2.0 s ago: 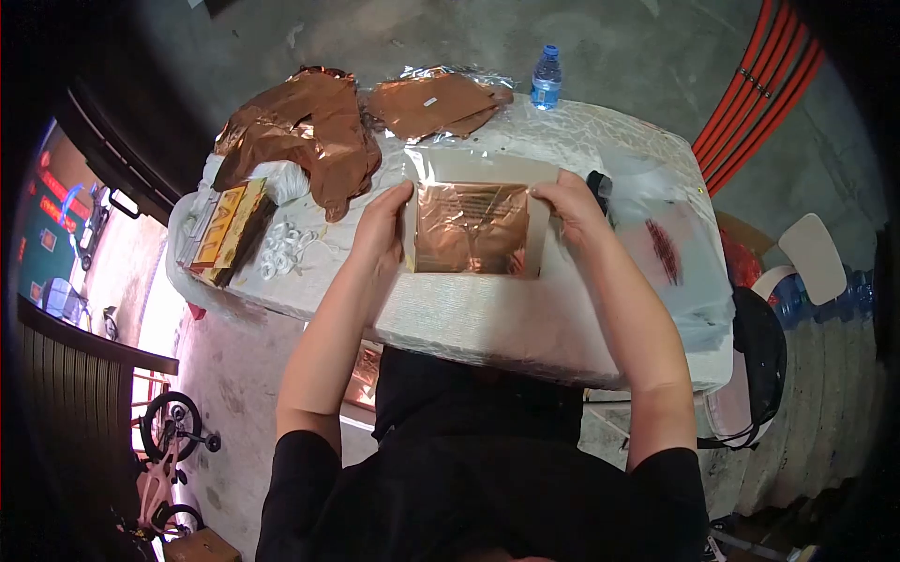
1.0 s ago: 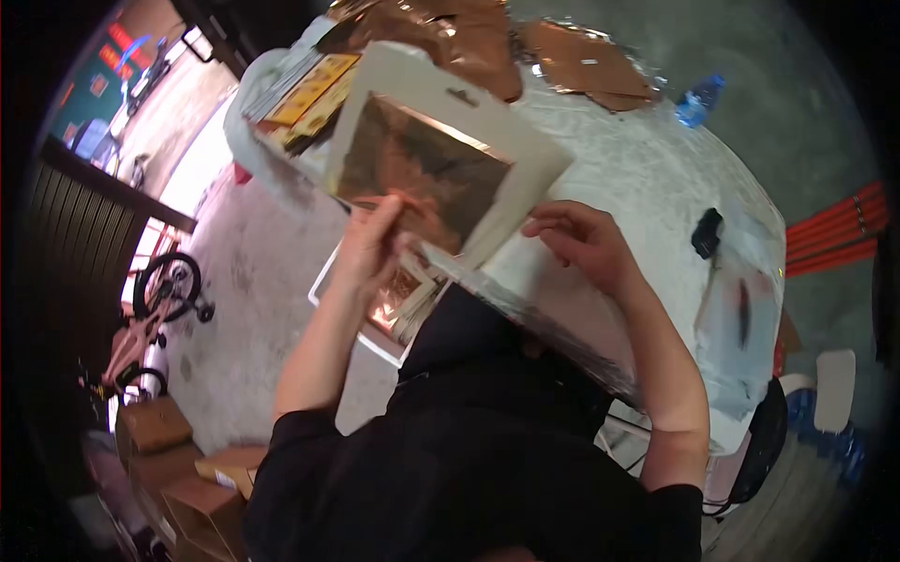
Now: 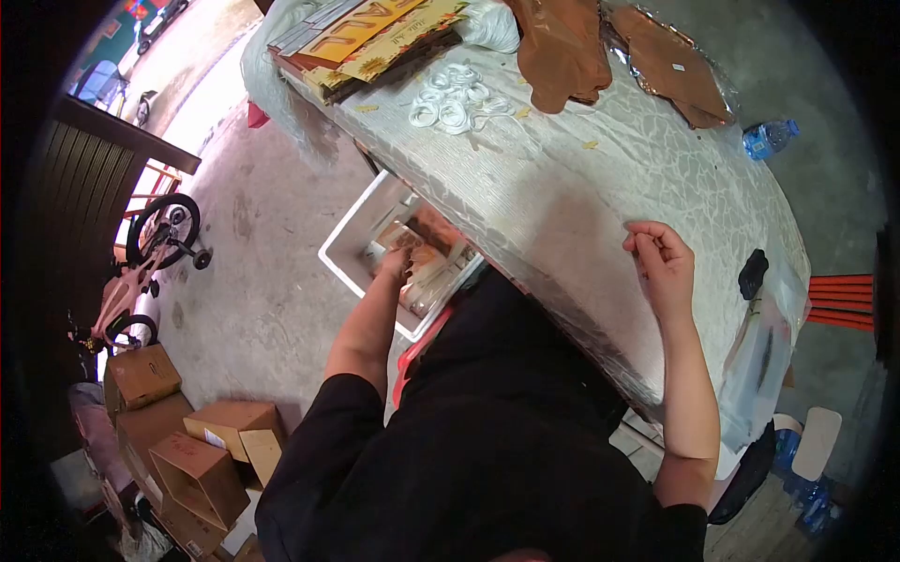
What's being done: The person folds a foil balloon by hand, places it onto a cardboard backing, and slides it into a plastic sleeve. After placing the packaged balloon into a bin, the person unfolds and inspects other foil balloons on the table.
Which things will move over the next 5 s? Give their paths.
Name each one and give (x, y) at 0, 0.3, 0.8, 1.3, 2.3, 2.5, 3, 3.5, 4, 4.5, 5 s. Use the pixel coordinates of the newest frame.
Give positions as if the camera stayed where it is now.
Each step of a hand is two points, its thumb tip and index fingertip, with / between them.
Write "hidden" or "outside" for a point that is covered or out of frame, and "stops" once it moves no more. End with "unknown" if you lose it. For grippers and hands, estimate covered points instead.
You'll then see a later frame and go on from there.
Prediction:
copper letter A foil balloon: (560, 42) (560, 42) (560, 42) (560, 42) outside outside (657, 58) (692, 198) (747, 377) stops
folded copper foil letter balloons: (675, 67) (675, 67) (675, 67) (675, 67) (675, 67) (675, 67) (675, 67) (675, 67) (675, 67) (686, 56) (771, 70)
clear plastic sleeve with white label: (678, 66) (678, 66) (678, 66) (678, 66) (678, 66) (678, 66) (678, 66) (678, 66) (678, 66) (691, 52) (778, 63)
left hand: (408, 244)/(410, 247) (402, 299)/(401, 299) (422, 322)/(421, 320) (414, 282)/(413, 269) (542, 74)/(536, 70) (543, 39)/(547, 23) (678, 217)/(689, 204) (575, 157)/(587, 122) (617, 58)/(609, 52) (609, 61)/(600, 55) (632, 56)/(624, 53)
right hand: (637, 238)/(629, 227) (633, 240)/(628, 227) (590, 404)/(582, 407) (578, 359)/(583, 334) (622, 136)/(621, 121) (610, 123)/(611, 108) (677, 137)/(668, 136) (731, 245)/(760, 211) (636, 72)/(662, 54) (699, 57)/(695, 59) (814, 92)/(807, 83)

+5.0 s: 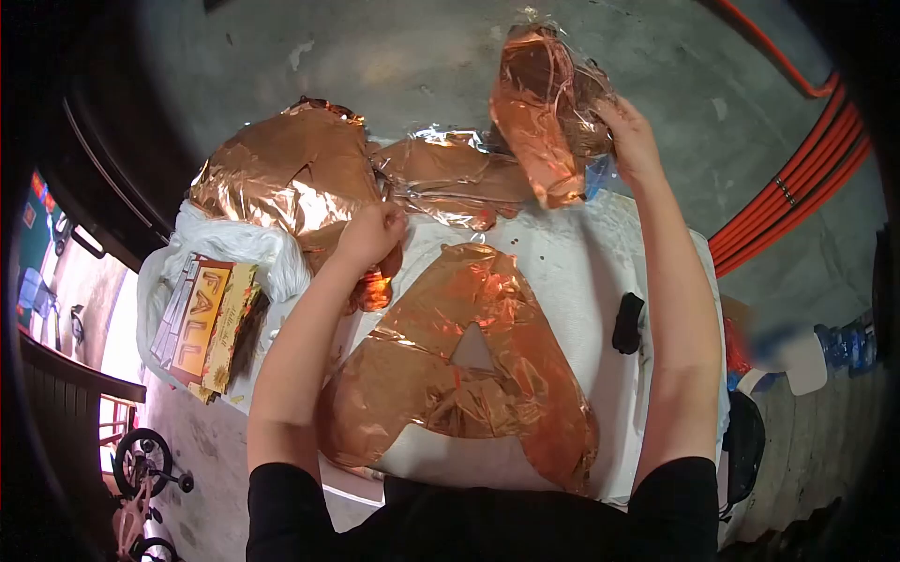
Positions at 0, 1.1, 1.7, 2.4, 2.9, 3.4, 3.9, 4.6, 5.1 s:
folded copper foil letter balloons: (548, 112) (525, 332) (446, 390) (438, 376) (427, 360) (453, 375) (465, 374) (465, 368) (498, 363)
clear plastic sleeve with white label: (551, 98) (500, 319) (463, 381) (454, 368) (437, 361) (454, 385) (461, 386) (462, 380) (496, 373)
left hand: (404, 223)/(399, 221) (445, 324)/(492, 303) unknown
right hand: (599, 102)/(588, 97) (557, 400)/(528, 375) (508, 436)/(520, 388) (484, 430)/(476, 402) (519, 382)/(533, 340) (564, 348)/(557, 319) (581, 375)/(575, 359) (589, 376)/(582, 361) (613, 353)/(611, 344)

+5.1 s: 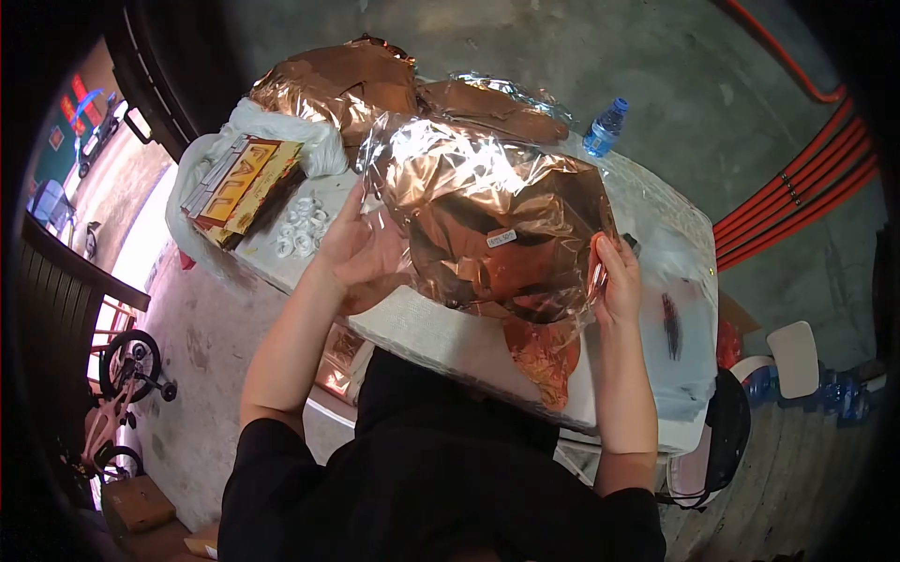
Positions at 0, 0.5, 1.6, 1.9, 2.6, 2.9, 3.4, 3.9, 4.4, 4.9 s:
folded copper foil letter balloons: (495, 225) (501, 224) (499, 230) (497, 230) (495, 231) (496, 232) (485, 233) (471, 234) (476, 237) (496, 232)
clear plastic sleeve with white label: (492, 235) (498, 231) (495, 229) (494, 230) (492, 231) (491, 232) (474, 233) (459, 229) (470, 234) (498, 225)
left hand: (360, 177)/(427, 192) (393, 201)/(407, 204) (397, 188)/(398, 205) (397, 190)/(400, 205) (398, 190)/(398, 205) (396, 192)/(400, 205) (429, 196)/(430, 205) (455, 207)/(449, 214) (468, 199)/(470, 214) (454, 193)/(470, 207)
right hand: (600, 242)/(598, 235) (601, 243)/(600, 233) (602, 242)/(596, 240) (599, 246)/(592, 244) (596, 247)/(588, 244) (599, 245)/(588, 244) (578, 248)/(593, 228) (461, 201)/(471, 211) (496, 190)/(505, 195) (547, 161)/(549, 169)

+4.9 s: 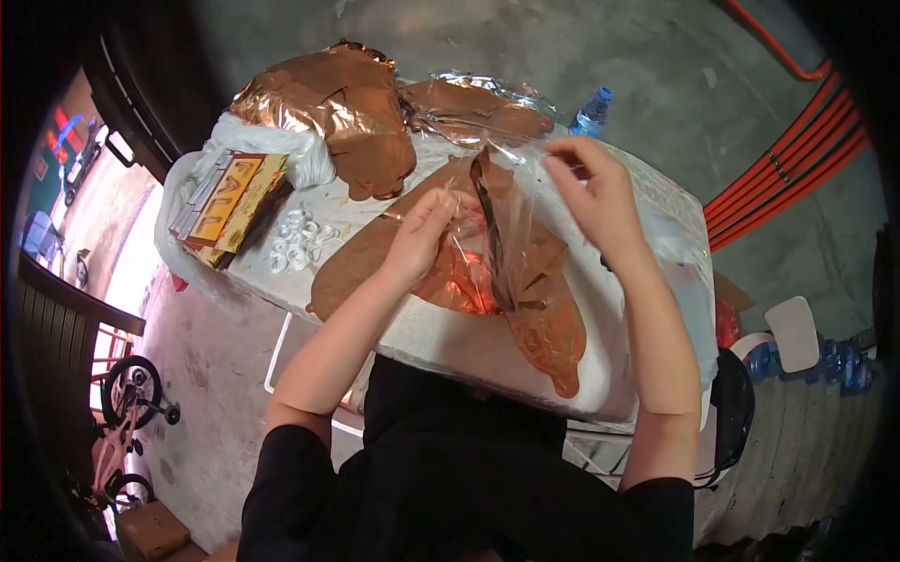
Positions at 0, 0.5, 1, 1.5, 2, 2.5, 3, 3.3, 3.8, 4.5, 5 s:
folded copper foil letter balloons: (492, 232) (539, 244) (643, 164) (670, 152) (647, 107) (604, 64) (644, 91) (672, 113) (678, 140) (716, 158) (664, 133)
clear plastic sleeve with white label: (492, 225) (536, 243) (588, 164) (423, 195) (448, 236) stops
left hand: (447, 196)/(464, 209) (517, 227)/(524, 234) (527, 145)/(517, 134) (377, 144)/(373, 146) (434, 170)/(411, 89) (535, 29)/(534, 22) (597, 41)/(591, 48) (632, 64)/(626, 72) (658, 72)/(653, 76) (682, 49)/(682, 58) (610, 33)/(610, 44)
right hand: (540, 159)/(542, 166) (535, 209)/(534, 200) (707, 123)/(697, 96) (776, 135)/(771, 131) (738, 89)/(726, 74) (740, 62)/(717, 43) (684, 117)/(676, 109) (717, 117)/(701, 104) (745, 129)/(726, 123) (642, 180)/(612, 166) (666, 222)/(658, 200)

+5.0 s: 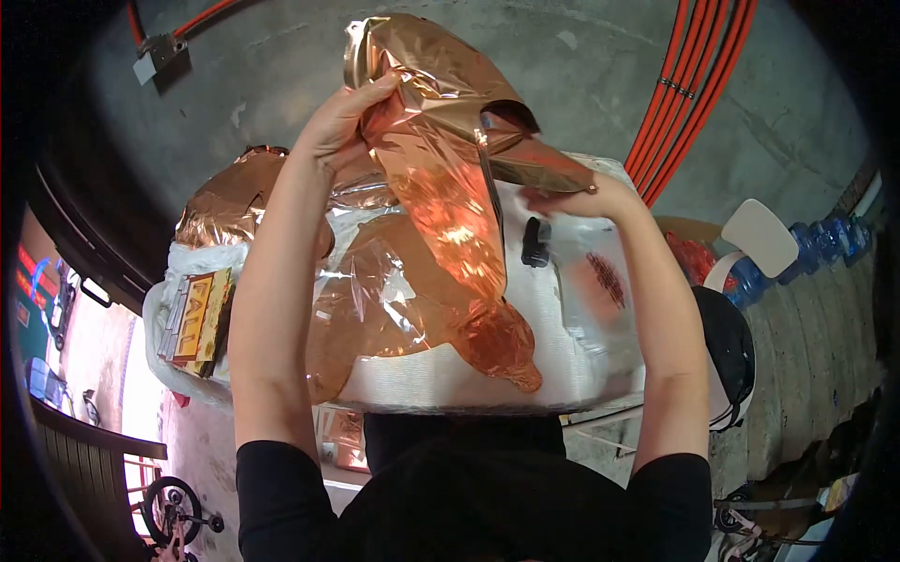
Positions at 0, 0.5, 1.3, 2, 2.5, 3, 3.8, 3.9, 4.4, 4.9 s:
folded copper foil letter balloons: (443, 140) (454, 147) (467, 145) (474, 136) (539, 124) (564, 170) (544, 164) (534, 172) stops
clear plastic sleeve with white label: (366, 295) (366, 295) (366, 295) (366, 295) (366, 295) (366, 295) (366, 295) (366, 295) (345, 312) (350, 290)
left hand: (393, 74)/(400, 81) (410, 79)/(418, 71) (432, 88)/(445, 84) (406, 123)/(428, 124) (462, 165)/(463, 169) (510, 175)/(498, 180) (474, 173)/(477, 164) (434, 192)/(436, 181) (312, 301)/(286, 264) (284, 294)/(266, 275)
right hand: (539, 203)/(528, 186) (493, 167)/(473, 175) (577, 85)/(565, 65) (533, 38)/(522, 36) (608, 86)/(602, 87) (624, 166)/(624, 163) (639, 120)/(635, 114) (592, 146)/(581, 137) (403, 277)/(405, 262) (417, 257)/(415, 253)

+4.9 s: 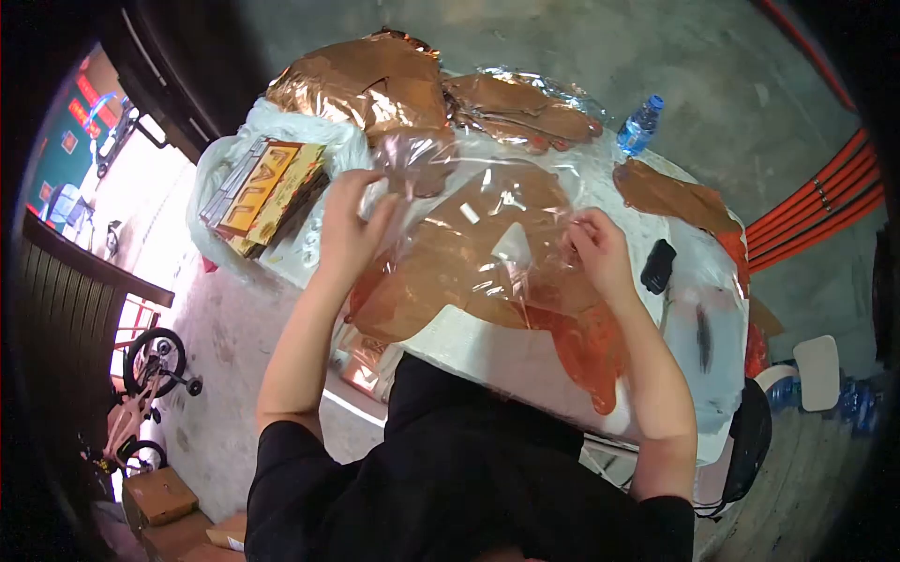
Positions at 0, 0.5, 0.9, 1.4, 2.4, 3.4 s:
clear plastic sleeve with white label: (475, 232) (554, 184) (530, 281) (551, 237) (501, 293) (506, 292)
copper foil balloon in clear sleeve: (523, 111) (523, 111) (523, 111) (523, 111) (523, 111) (549, 65)
left hand: (393, 204)/(378, 173) (438, 242)/(389, 190) (496, 261)/(499, 226) (507, 274)/(518, 234) (467, 216)/(467, 198) (499, 214)/(507, 198)
right hand: (563, 232)/(562, 226) (667, 300)/(670, 292) (566, 387)/(561, 375) (627, 302)/(634, 270) (613, 260)/(619, 258) (578, 48)/(581, 49)

